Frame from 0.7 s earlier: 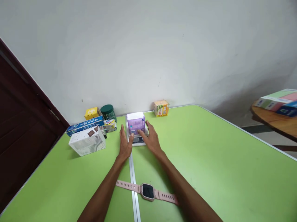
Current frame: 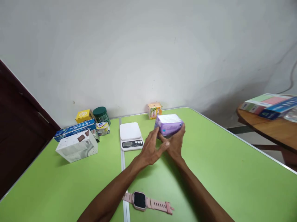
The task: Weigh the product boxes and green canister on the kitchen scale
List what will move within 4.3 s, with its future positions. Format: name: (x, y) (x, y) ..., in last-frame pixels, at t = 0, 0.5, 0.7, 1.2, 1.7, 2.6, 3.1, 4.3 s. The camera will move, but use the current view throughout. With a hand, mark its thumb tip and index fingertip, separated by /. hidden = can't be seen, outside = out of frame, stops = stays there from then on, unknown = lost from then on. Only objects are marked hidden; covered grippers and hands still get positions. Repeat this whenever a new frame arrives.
purple and white package: (169, 125) (174, 113) (172, 111) (172, 109) stops
white box with brown picture: (78, 147) (78, 147) (78, 147) (78, 147) (78, 147) (78, 147) (88, 140) (127, 126)
left hand: (168, 143)/(158, 127) (164, 162)/(159, 146) (166, 155)/(159, 141) (178, 117)/(168, 111) (174, 139)/(163, 126) (63, 151)/(61, 149) (79, 153)/(73, 145) (113, 142)/(108, 136)
right hand: (157, 130)/(180, 123) (164, 118)/(182, 115) (163, 116)/(180, 113) (170, 117)/(176, 115) (172, 119)/(175, 118) (85, 144)/(90, 135) unknown

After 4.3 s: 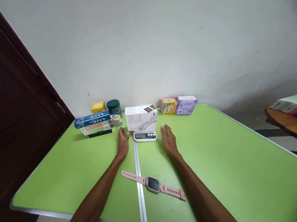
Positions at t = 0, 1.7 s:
white box with brown picture: (141, 118) (187, 113)
left hand: (127, 131)/(122, 127) (188, 123)/(169, 113)
right hand: (163, 126)/(163, 123) (188, 120)/(200, 115)

